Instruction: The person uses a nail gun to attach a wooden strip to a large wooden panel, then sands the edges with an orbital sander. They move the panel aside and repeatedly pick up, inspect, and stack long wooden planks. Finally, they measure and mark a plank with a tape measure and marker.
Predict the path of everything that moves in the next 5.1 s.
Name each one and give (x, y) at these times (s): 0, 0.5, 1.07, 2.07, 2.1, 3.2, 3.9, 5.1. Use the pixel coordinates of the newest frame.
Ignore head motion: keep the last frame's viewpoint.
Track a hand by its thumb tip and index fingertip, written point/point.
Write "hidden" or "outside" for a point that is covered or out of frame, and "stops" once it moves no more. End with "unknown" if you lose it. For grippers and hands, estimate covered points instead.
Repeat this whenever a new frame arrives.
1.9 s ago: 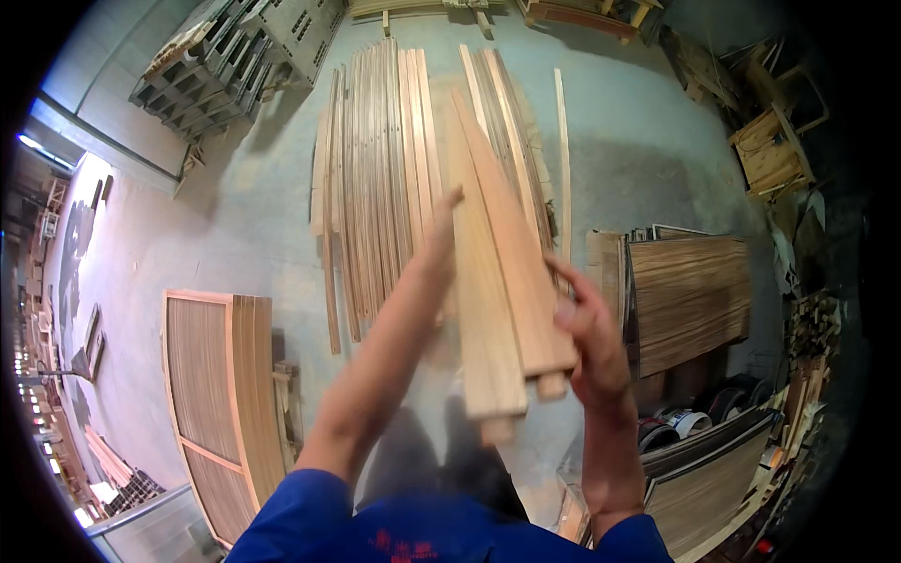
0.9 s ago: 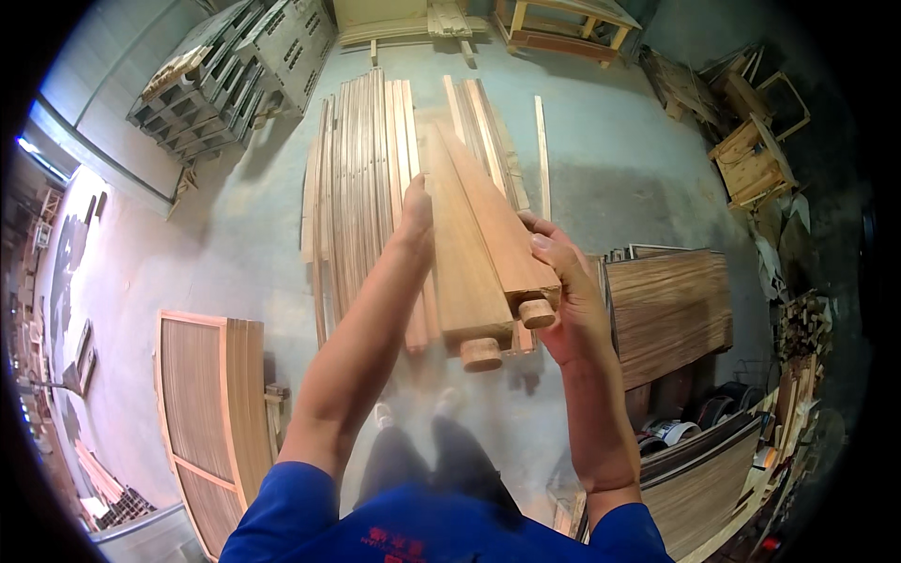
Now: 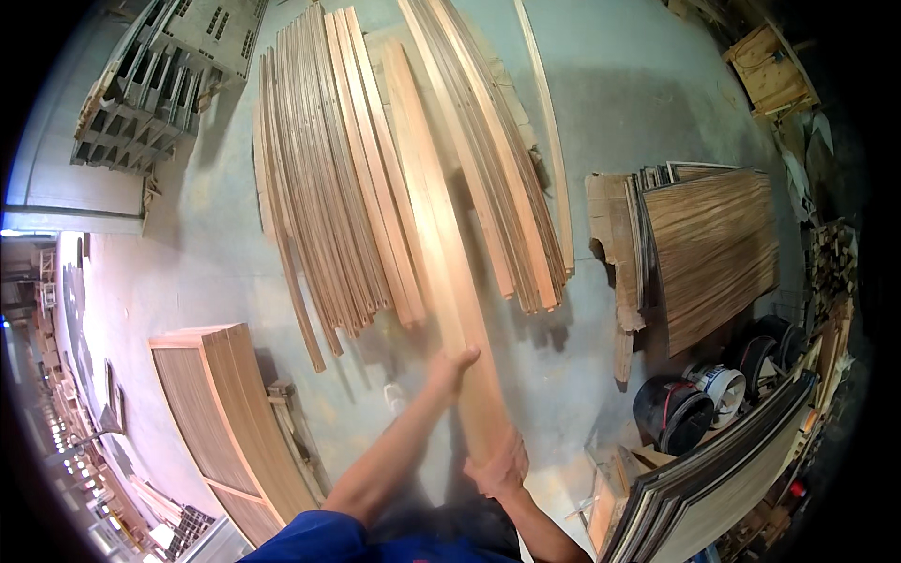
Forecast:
pair of wide wooden planks: (439, 239) (438, 208) (418, 138) stops
bunch of tenoned wooden planks: (369, 148) (369, 148) (398, 238) (378, 232) (379, 232) (353, 170) (320, 142) (330, 130)
left hand: (475, 349)/(477, 346) (453, 268)/(439, 264) (420, 434)/(416, 428) (446, 368)/(431, 357) (441, 368)/(429, 359) (213, 203)/(252, 199) (168, 173)/(231, 168) (157, 174)/(200, 152)
right hand: (473, 458)/(508, 427) (459, 311)/(489, 280) (423, 289)/(436, 276) (434, 405)/(451, 396) (432, 406)/(449, 396) (384, 293)/(307, 279) (262, 196)/(249, 190) (218, 102)/(241, 140)

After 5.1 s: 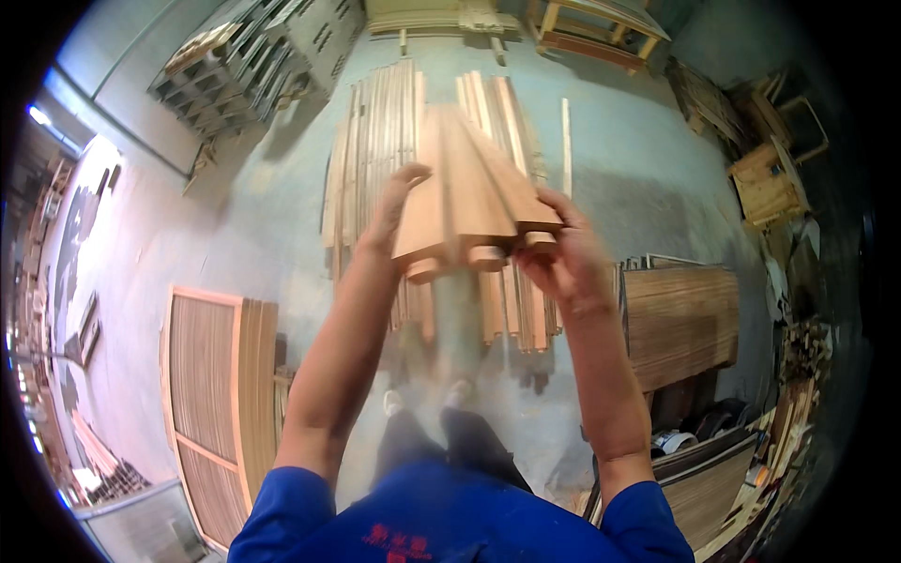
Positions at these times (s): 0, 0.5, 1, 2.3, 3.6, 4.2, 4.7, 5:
bunch of tenoned wooden planks: (465, 183) (483, 179) (500, 211) (484, 213) (421, 199) (438, 249) (444, 229) (467, 221)
single tenoned wooden plank: hidden hidden hidden hidden hidden hidden (472, 229) (495, 240)
left hand: (427, 169)/(439, 170) (382, 173)/(412, 181) (422, 227)/(437, 236) (438, 191)/(453, 195) (447, 339)/(451, 334) (441, 320)/(434, 318) (447, 316)/(434, 311) (468, 298)/(460, 289)
right hand: (541, 189)/(516, 189) (486, 186)/(457, 191) (461, 264)/(439, 269) (499, 222)/(495, 195) (443, 378)/(451, 367) (449, 300)/(450, 305) (473, 284)/(479, 279) (500, 332)/(508, 326)

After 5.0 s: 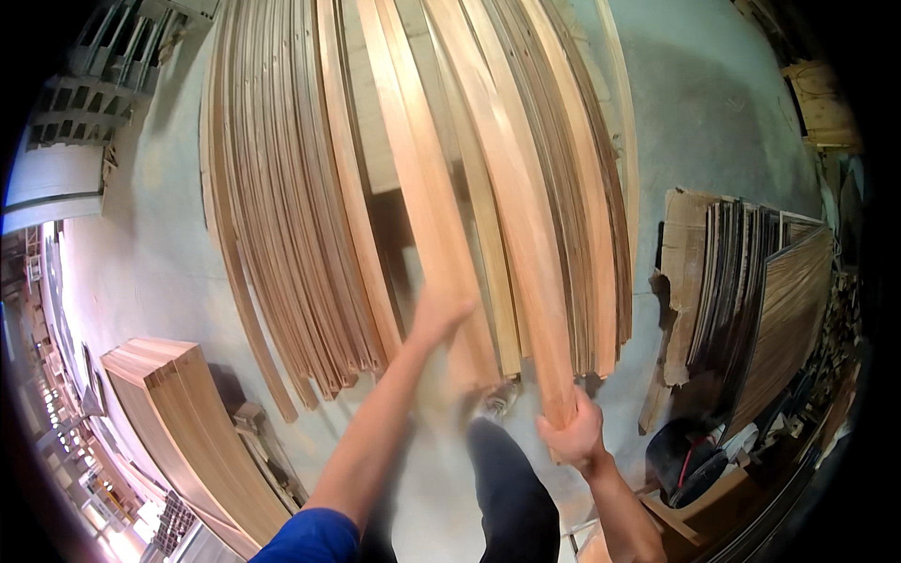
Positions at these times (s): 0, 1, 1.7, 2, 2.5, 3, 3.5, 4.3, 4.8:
single tenoned wooden plank: (514, 183) hidden hidden hidden hidden hidden (660, 218) (416, 173) (416, 173)
grooved wooden rail with tenon: (349, 169) (349, 169) (349, 169) (349, 169) (349, 169) (349, 169) (349, 169) (374, 223) (299, 290)
left hand: (469, 309)/(452, 281) (589, 513)/(684, 477) unknown

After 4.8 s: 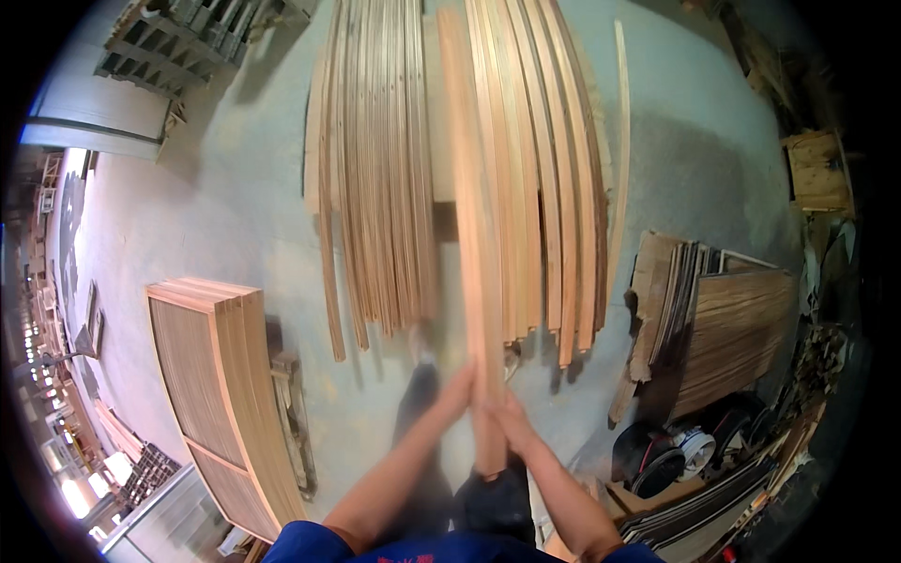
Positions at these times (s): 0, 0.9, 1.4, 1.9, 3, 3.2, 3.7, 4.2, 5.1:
grooved wooden rail with tenon: (477, 225) (551, 134) (521, 95) (545, 182) (379, 252) (410, 249) (382, 241) (311, 271) (236, 351)
narrow tenoned wooden rail: hidden (477, 123) (424, 90) (467, 145) (462, 172) stops
square-ended wooden rail: (324, 204) (324, 204) (324, 204) (324, 204) (324, 204) (324, 204) (290, 250) (172, 320) (162, 352)
left hand: (471, 363)/(483, 365) (446, 42)/(536, 68) (421, 32)/(480, 35) (474, 77)/(524, 102) (427, 366)/(442, 365) (344, 309)/(326, 300) (330, 359)/(317, 352) (248, 433)/(255, 420) (118, 414)/(140, 401)
right hand: (488, 395)/(479, 392) (713, 186)/(648, 196) (722, 117)/(610, 98) (623, 277)/(558, 286) (417, 292)/(415, 292) (426, 305)/(430, 304) (413, 337)/(430, 318) (418, 442)/(437, 405) (201, 367)/(216, 378)

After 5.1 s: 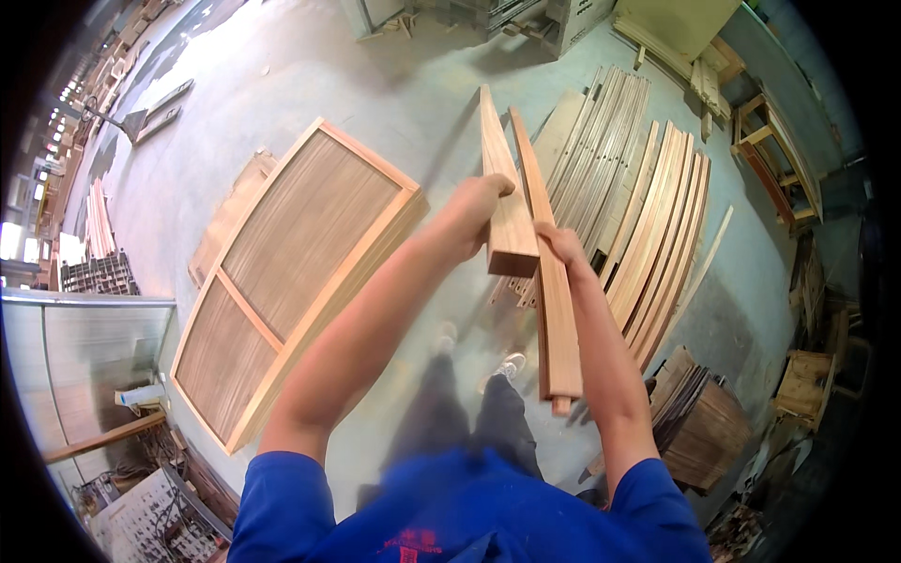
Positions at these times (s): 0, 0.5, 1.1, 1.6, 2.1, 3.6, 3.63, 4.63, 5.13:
grooved wooden rail with tenon: (542, 232) (541, 191) (535, 250) (504, 246) (413, 411) outside outside outside outside
square-ended wooden rail: (503, 183) (494, 180) (553, 351) (484, 199) (423, 449) hidden hidden outside outside
left hand: (507, 179)/(509, 193) (476, 174)/(489, 190) (510, 284)/(516, 290) (481, 421)/(477, 414) (442, 298)/(443, 314) outside outside outside outside
right hand: (537, 220)/(533, 236) (548, 183)/(528, 188) (541, 260)/(527, 248) (474, 363)/(517, 355) (349, 507)/(399, 507) outside outside outside outside

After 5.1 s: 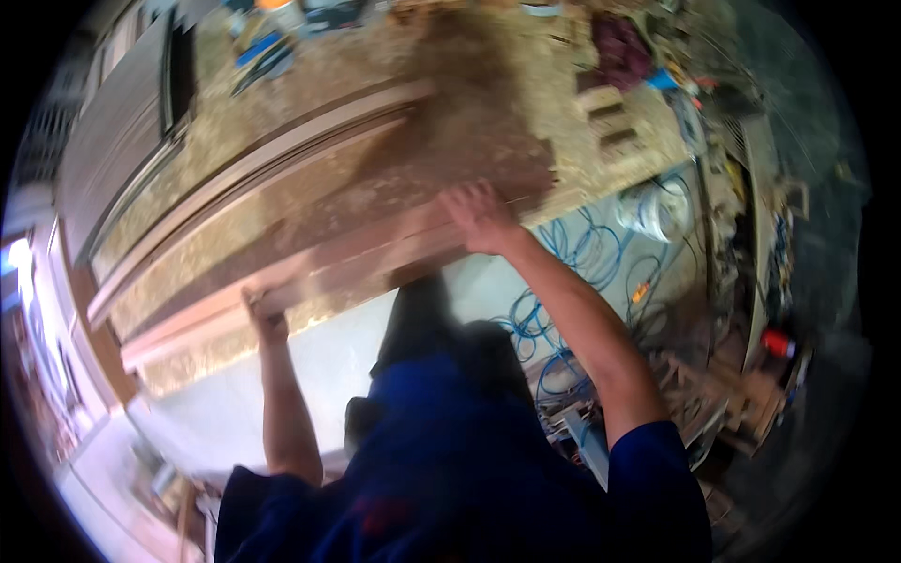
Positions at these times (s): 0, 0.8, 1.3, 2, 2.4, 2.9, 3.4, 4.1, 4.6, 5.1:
grooved wooden rail with tenon: (352, 246) (300, 237) (302, 228) (118, 351) (171, 193) (273, 212) (300, 190) (291, 195) stops
square-ended wooden rail: (359, 274) (240, 297) (159, 349) (159, 349) (159, 349) (159, 349) (332, 186) (359, 226) (384, 259) (147, 393)
left hand: (240, 300)/(255, 292) (253, 243)/(261, 244) (237, 234)/(248, 235) (86, 315)/(76, 296) (181, 226)/(161, 176) (220, 251)/(225, 242) (281, 206)/(276, 200) (337, 251)/(334, 236) (232, 303)/(244, 293) (66, 309)/(64, 290)
right hand: (463, 229)/(440, 195) (499, 173)/(479, 148) (486, 169)/(473, 154) (294, 277)/(251, 232) unknown

